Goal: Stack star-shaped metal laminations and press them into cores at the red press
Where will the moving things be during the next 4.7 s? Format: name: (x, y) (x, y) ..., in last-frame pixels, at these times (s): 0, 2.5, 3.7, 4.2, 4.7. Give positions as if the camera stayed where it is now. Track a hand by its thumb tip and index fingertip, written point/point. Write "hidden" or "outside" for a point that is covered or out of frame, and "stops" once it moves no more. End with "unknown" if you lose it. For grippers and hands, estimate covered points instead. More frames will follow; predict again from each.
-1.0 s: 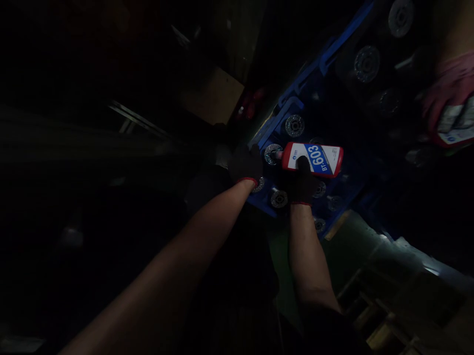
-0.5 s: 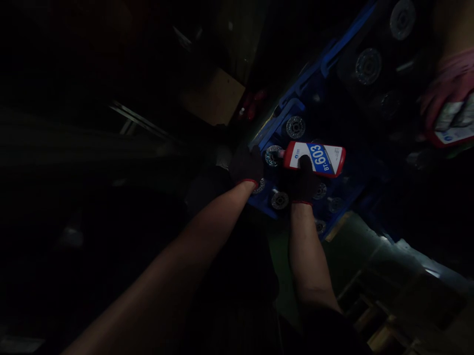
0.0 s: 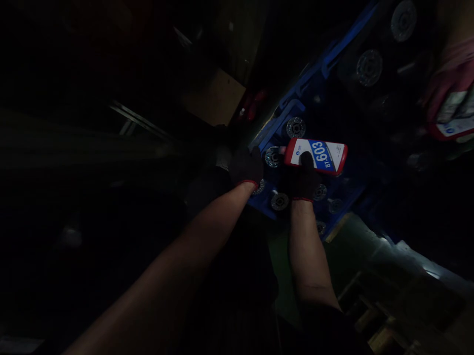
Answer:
red BT-603 adhesive bottle: (316, 157) (303, 186) (304, 195) (304, 201) (302, 204)
left hand: (256, 147)/(256, 154) (234, 180)/(234, 175) (237, 181)/(236, 176) stops
right hand: (305, 152)/(307, 154) (291, 183)/(290, 185) (293, 194)/(296, 192) (294, 198)/(296, 197) (293, 202)/(298, 198)

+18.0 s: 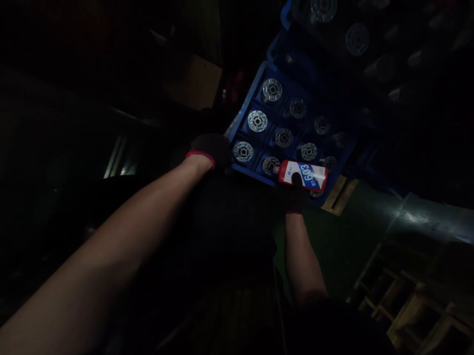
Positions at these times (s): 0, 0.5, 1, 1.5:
right hand: (294, 173)/(295, 176) (293, 169)/(296, 171) (296, 167)/(300, 168) (296, 165)/(300, 166)

